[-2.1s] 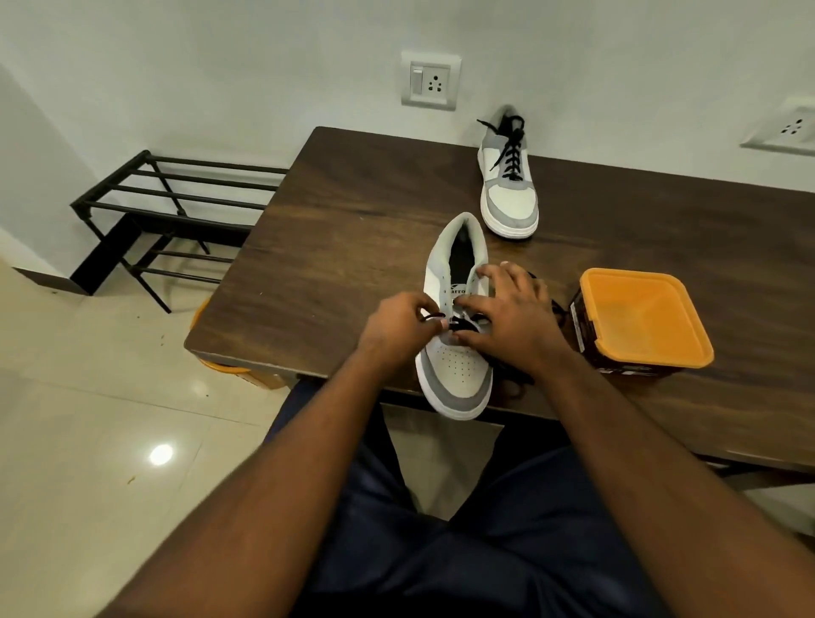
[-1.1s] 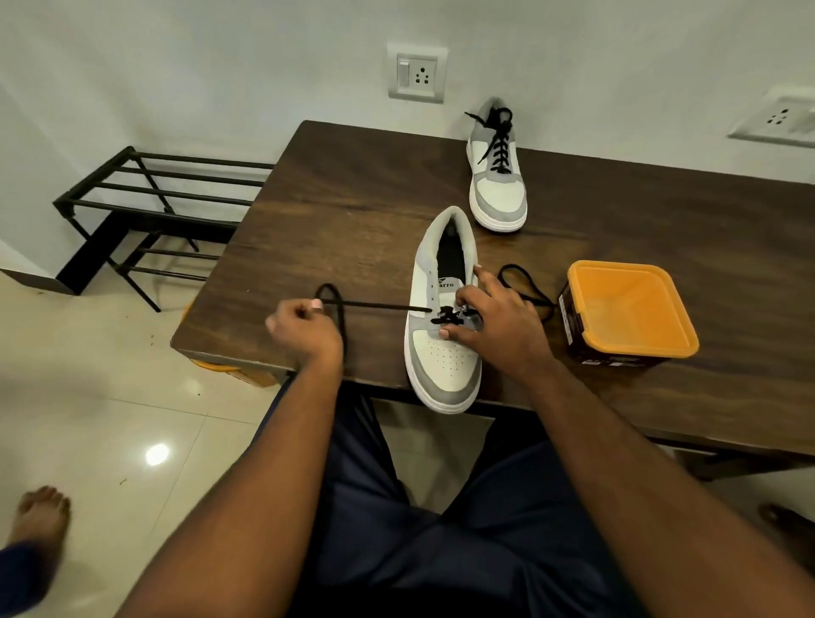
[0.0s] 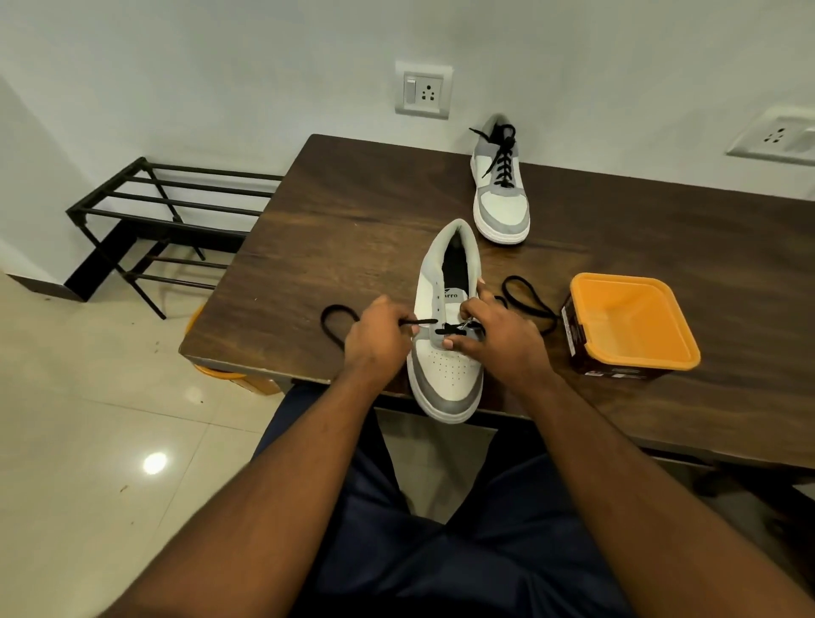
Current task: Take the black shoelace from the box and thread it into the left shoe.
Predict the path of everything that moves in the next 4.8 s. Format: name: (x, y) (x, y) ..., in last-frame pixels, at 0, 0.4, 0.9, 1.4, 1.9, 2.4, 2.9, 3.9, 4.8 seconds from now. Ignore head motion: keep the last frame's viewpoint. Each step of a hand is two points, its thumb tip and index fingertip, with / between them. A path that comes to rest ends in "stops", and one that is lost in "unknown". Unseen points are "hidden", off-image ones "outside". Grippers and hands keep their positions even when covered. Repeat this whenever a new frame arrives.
black shoelace: (447, 329) (450, 328) (456, 327) (467, 324) (469, 324) (469, 321) (461, 322) (457, 322) (464, 319)
left hand: (413, 322)/(413, 323) (371, 303)/(356, 266) (452, 307)/(457, 307) (460, 309)/(458, 318) (458, 311)/(461, 314) (473, 338)/(447, 290) (473, 337)/(444, 288) (470, 339)/(442, 291) (471, 340)/(440, 294)
right hand: (444, 341)/(461, 324) (444, 338)/(471, 289) (460, 310)/(465, 314) (473, 314)/(469, 308) (478, 311)/(470, 314) (523, 279)/(515, 277) (480, 312)/(477, 311) (472, 317)/(470, 316) (484, 309)/(480, 309)

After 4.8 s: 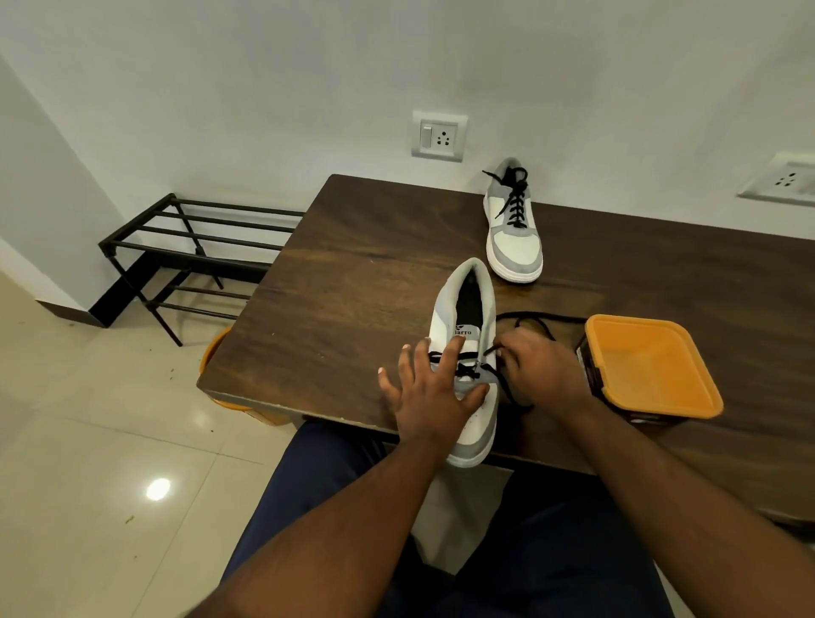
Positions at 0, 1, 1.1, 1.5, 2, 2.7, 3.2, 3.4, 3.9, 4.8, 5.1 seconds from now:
black shoelace: (479, 359) (492, 354) (489, 356) (478, 358) (489, 361) (483, 345) (468, 368) (462, 366) (463, 368) (466, 361) (461, 362)
left hand: (487, 382)/(456, 335) (459, 355)/(447, 335) (444, 354)/(446, 359) (465, 359)/(472, 354) (439, 353)/(450, 359) (413, 353)/(414, 361) (424, 357)/(422, 364) (446, 364)/(445, 369) (448, 366)/(443, 368) (463, 373)/(436, 339) (461, 373)/(444, 335)
right hand: (500, 351)/(495, 350) (482, 394)/(479, 404) (474, 389)/(465, 390) (485, 344)/(460, 321) (527, 317)/(522, 316) (552, 326)/(547, 311) (471, 362)/(468, 324) (456, 378)/(453, 374) (459, 385)/(455, 373) (475, 337)/(470, 344) (472, 337)/(466, 343)

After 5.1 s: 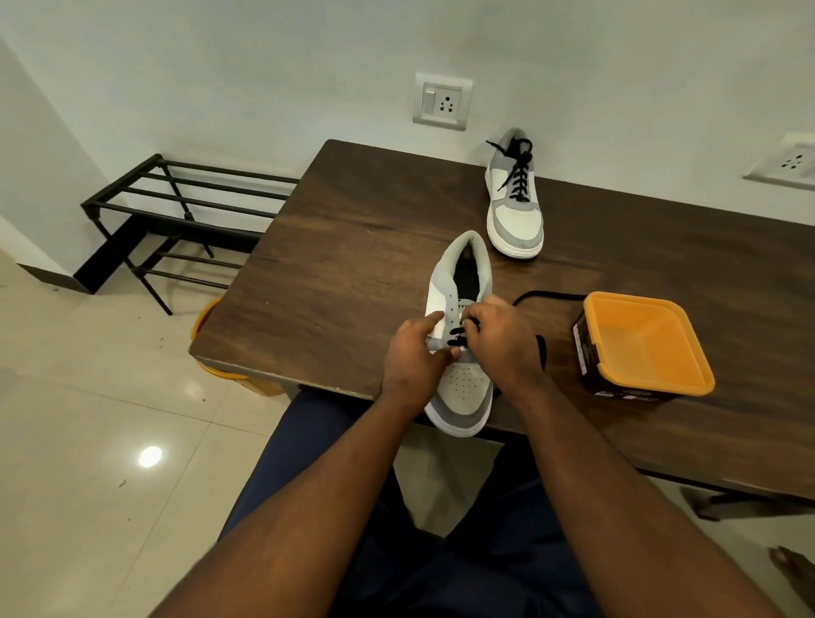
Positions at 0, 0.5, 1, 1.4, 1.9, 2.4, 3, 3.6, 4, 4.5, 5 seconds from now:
left hand: (458, 346)/(442, 308) (447, 333)/(449, 325) (358, 309)/(368, 300) (447, 317)/(438, 319) (403, 301)/(398, 285) (324, 312)/(316, 307) (356, 303)/(356, 307) (407, 320)/(402, 330) (402, 303)/(411, 310) (461, 318)/(447, 289) (460, 314)/(460, 270)
right hand: (470, 310)/(464, 317) (456, 326)/(450, 323) (459, 338)/(456, 318) (480, 332)/(463, 308) (485, 328)/(470, 311) (490, 326)/(474, 311) (498, 325)/(473, 313) (493, 325)/(471, 317) (495, 330)/(480, 301) (476, 314)/(484, 322) (481, 318)/(473, 321)

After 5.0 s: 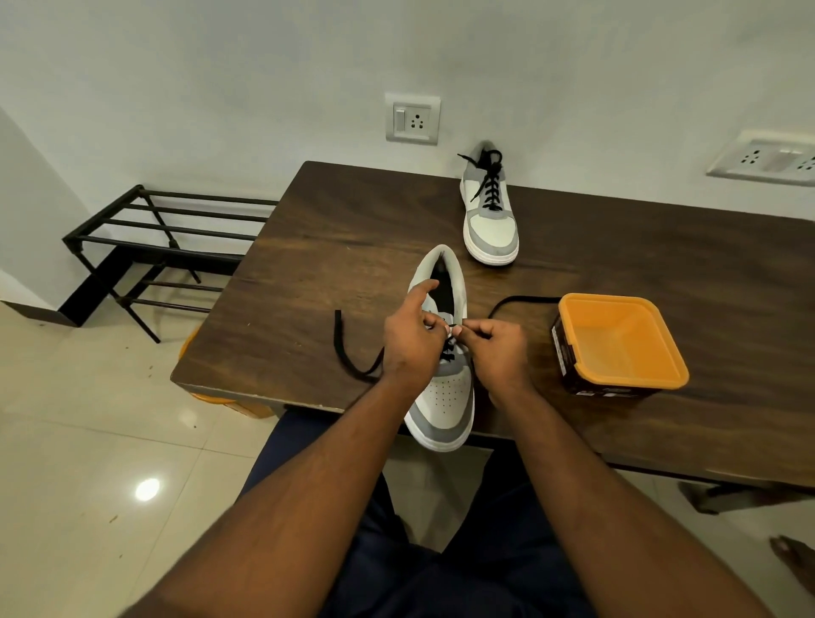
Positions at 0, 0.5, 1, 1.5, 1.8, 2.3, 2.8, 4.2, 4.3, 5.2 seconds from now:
left hand: (435, 324)/(433, 282) (442, 328)/(438, 284) (447, 334)/(439, 286) (457, 362)/(445, 321) (457, 357)/(438, 305) (457, 358)/(436, 306) (456, 360)/(435, 308) (456, 359)/(435, 308) (456, 359)/(437, 308) (457, 355)/(412, 306)
right hand: (456, 327)/(449, 330) (462, 328)/(453, 325) (480, 317)/(475, 315) (536, 276)/(530, 269) (470, 317)/(485, 302) (554, 230)/(560, 216) (460, 331)/(456, 332) (489, 285)/(491, 285) (534, 230)/(534, 233) (468, 359)/(477, 355)

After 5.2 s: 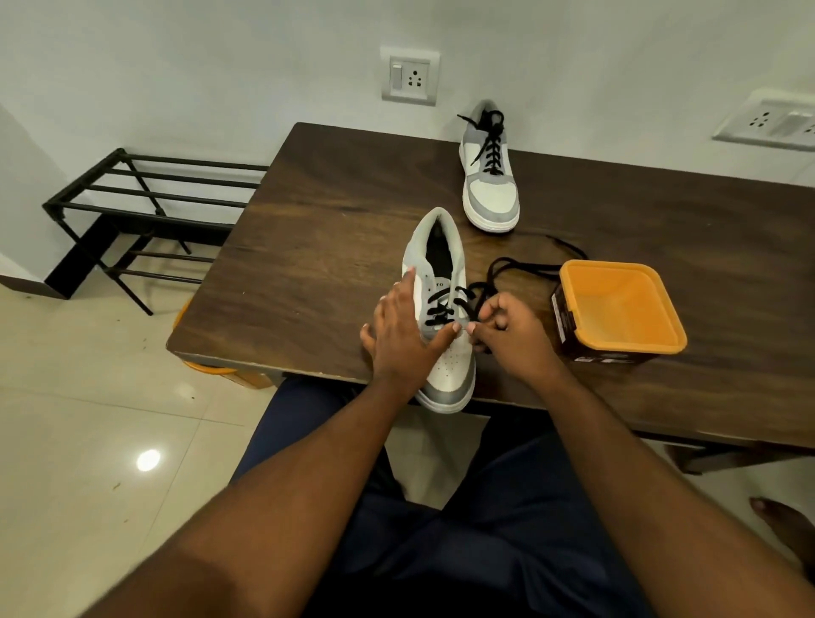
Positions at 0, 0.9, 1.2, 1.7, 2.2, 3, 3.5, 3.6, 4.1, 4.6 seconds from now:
black shoelace: (463, 303) (450, 312) (442, 317) (443, 318) (442, 303) (440, 306) stops
left hand: (458, 321)/(412, 271) (429, 322)/(434, 343) (423, 315)/(427, 332) (420, 316)/(418, 320) (436, 316)/(418, 254) (424, 302)/(428, 261) (427, 303)/(421, 257) (427, 302)/(419, 258) (419, 294)/(421, 290) (390, 272)/(391, 279)
right hand: (469, 325)/(479, 321) (475, 302)/(465, 296) (430, 338)/(413, 298) (428, 339)/(420, 313) (436, 306)/(427, 309) (445, 280)/(442, 275) (437, 280)/(429, 283) (435, 283)/(426, 287) (436, 288)/(423, 283) (457, 288)/(431, 276)

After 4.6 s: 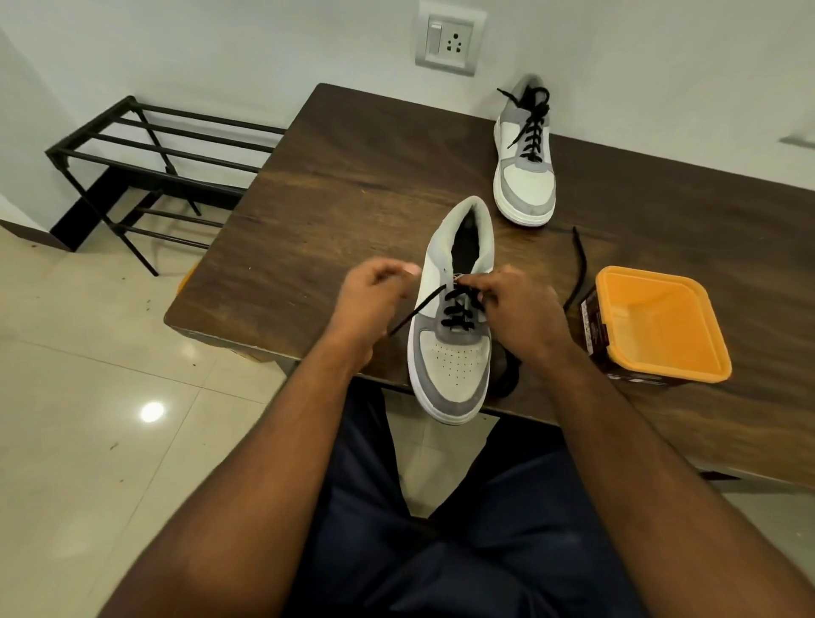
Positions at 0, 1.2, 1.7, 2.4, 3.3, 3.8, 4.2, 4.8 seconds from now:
black shoelace: (457, 307) (459, 305) (454, 304) (456, 301) (456, 302) (474, 300) (483, 302) (478, 292)
left hand: (410, 265)/(410, 273) (411, 275)/(408, 257) (414, 282)/(405, 291) (402, 253)/(416, 280) (442, 261)/(445, 241) (465, 271)/(471, 273) (476, 270)/(469, 272) (474, 267)/(478, 270)
right hand: (482, 289)/(454, 272) (477, 291)/(463, 278) (488, 283)/(465, 270) (487, 275)/(488, 236) (466, 269)/(474, 280) (473, 283)/(475, 281) (477, 282)/(474, 280) (485, 274)/(477, 273)

